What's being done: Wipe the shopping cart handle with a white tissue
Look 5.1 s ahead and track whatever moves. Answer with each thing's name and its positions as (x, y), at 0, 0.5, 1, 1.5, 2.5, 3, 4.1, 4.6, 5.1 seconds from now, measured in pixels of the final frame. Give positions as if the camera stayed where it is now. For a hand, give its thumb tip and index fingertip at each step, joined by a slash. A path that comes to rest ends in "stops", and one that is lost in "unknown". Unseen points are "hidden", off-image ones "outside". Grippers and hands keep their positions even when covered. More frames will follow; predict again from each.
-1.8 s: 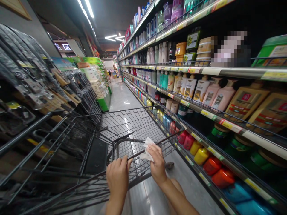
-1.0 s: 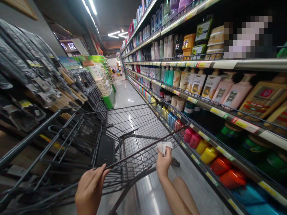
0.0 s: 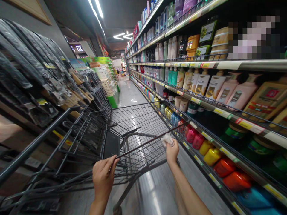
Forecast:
dark metal shopping cart: (123, 145) (124, 144) (123, 144) (123, 144) (121, 148) (119, 148) (119, 150) stops
white tissue: (167, 140) (167, 138) (163, 140) (151, 148) (161, 144) (149, 147) (149, 152) (144, 154) (144, 155)
left hand: (117, 160)/(117, 156) (118, 160)/(117, 157) (120, 159)/(119, 156) (123, 158)/(122, 155) (123, 158)/(122, 156) (123, 159)/(123, 156) (123, 161)/(123, 158) (123, 161)/(123, 158) (122, 166)/(124, 157)
right hand: (168, 142)/(169, 139) (167, 141)/(165, 139) (159, 143)/(164, 138) (152, 150)/(149, 147) (160, 144)/(162, 143) (148, 149)/(150, 145) (146, 155)/(148, 150) (142, 158)/(143, 157) (142, 159)/(144, 153)

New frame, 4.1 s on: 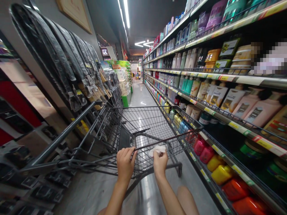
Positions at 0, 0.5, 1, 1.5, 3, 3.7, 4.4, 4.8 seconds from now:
dark metal shopping cart: (134, 141) (134, 141) (133, 141) (132, 141) (140, 131) (140, 132) (141, 133) (142, 131)
white tissue: (158, 150) (154, 150) (153, 152) (137, 156) (151, 144) (148, 146) (139, 152) (129, 145)
left hand: (136, 151)/(136, 149) (136, 151)/(136, 149) (135, 155)/(137, 148) (113, 161)/(113, 154) (139, 145)/(138, 143) (138, 157)/(142, 147) (112, 157)/(108, 153) (113, 156)/(107, 154)
right hand: (156, 152)/(157, 148) (152, 153)/(153, 152) (152, 155)/(154, 150) (137, 159)/(136, 156) (149, 147)/(149, 145) (148, 151)/(146, 146) (139, 156)/(137, 150) (134, 154)/(126, 146)

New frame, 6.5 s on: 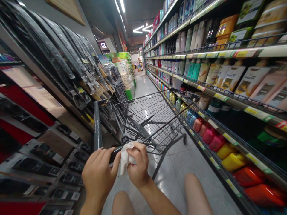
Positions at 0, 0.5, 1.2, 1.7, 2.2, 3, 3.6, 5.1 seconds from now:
dark metal shopping cart: (143, 125) (145, 124) (146, 125) (143, 123) (138, 126) (130, 128) (130, 128) (133, 126)
white tissue: (126, 156) (141, 156) (141, 154) (125, 163) (141, 163) (136, 162) (126, 166) (147, 146)
left hand: (120, 153)/(115, 149) (122, 151)/(115, 149) (123, 152)/(116, 149) (120, 155)/(118, 150) (116, 155)/(118, 151) (113, 158)/(119, 153) (114, 157)/(120, 153) (116, 154)/(120, 153)
right hand: (129, 154)/(125, 151) (143, 154)/(140, 149) (141, 156)/(140, 149) (130, 162)/(124, 158) (142, 164)/(139, 158) (137, 160)/(137, 156) (129, 164)/(124, 160) (150, 145)/(144, 141)

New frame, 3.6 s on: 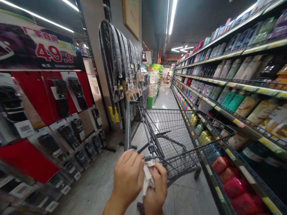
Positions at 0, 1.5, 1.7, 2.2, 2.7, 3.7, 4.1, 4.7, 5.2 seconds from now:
dark metal shopping cart: (162, 139) (165, 138) (166, 138) (165, 140) (166, 139) (173, 139) (174, 137) (177, 137) (177, 139)
white tissue: (148, 176) (168, 164) (179, 158) (164, 164) (149, 171) (157, 168) (159, 168) (170, 174) (162, 173)
left hand: (143, 161)/(146, 159) (144, 159)/(146, 159) (142, 158)/(144, 158) (139, 160)/(141, 161) (137, 160)/(140, 163) (134, 157)/(137, 158) (135, 158)/(137, 158) (135, 157)/(137, 157) (137, 158)/(138, 156)
right hand: (150, 176)/(148, 168) (172, 165)/(167, 158) (182, 161)/(176, 153) (160, 167)/(159, 157) (151, 171)/(151, 161) unknown

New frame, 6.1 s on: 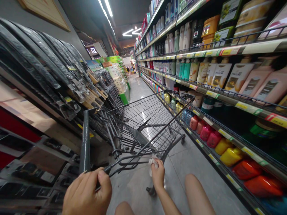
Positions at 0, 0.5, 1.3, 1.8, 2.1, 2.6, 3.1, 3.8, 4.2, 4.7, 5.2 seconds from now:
dark metal shopping cart: (141, 129) (140, 131) (140, 131) (140, 131) (140, 132) (139, 132) (138, 131) (139, 131) (134, 132) (130, 134) (129, 132)
white tissue: (153, 163) (149, 164) (121, 176) (131, 174) (142, 172) (146, 170) (125, 168) (149, 158) (126, 165) (128, 168) (143, 164)
left hand: (100, 173)/(103, 171) (100, 172)/(103, 171) (101, 173)/(104, 171) (104, 173)/(106, 171) (105, 173)/(106, 171) (104, 172)/(107, 172) (104, 173)/(107, 172) (106, 174)/(108, 172) (104, 176)/(108, 176) (103, 176)/(108, 177) (98, 173)/(103, 174)
right hand: (154, 163)/(153, 161) (149, 164)/(148, 163) (123, 182)/(117, 178) (132, 178)/(126, 176) (142, 175)/(136, 173) (145, 166)/(145, 167) (129, 174)/(124, 168) (150, 162)/(150, 152) (133, 171)/(122, 161) (133, 167)/(125, 164) (144, 164)/(141, 160)

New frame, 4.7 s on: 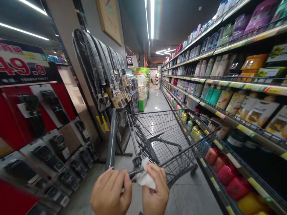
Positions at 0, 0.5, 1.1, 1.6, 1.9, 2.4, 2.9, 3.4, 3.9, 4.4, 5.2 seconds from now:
dark metal shopping cart: (156, 142) (155, 140) (152, 142) (152, 142) (152, 141) (152, 141) (152, 142) (151, 141) (152, 142) (151, 144) (147, 148)
white tissue: (146, 176) (154, 178) (159, 174) (157, 168) (152, 172) (161, 174) (167, 173) (161, 168) (166, 173) (163, 176) (160, 177)
left hand: (127, 173)/(129, 176) (123, 169)/(125, 171) (111, 165)/(116, 160) (146, 170)/(149, 159) (146, 169)/(148, 160) (147, 168)/(146, 159) (145, 165)/(146, 159) (146, 165)/(146, 159) (146, 169)/(145, 161) (139, 169)/(139, 163) (125, 172)/(127, 168)
right hand: (150, 177)/(145, 171) (156, 179)/(154, 173) (161, 174)/(160, 172) (157, 168)/(158, 164) (151, 173)/(150, 168) (162, 177)/(160, 174) (165, 169)/(167, 171) (159, 164)/(160, 161) (163, 170)/(165, 169) (163, 173)/(164, 173) (160, 168)/(161, 169)

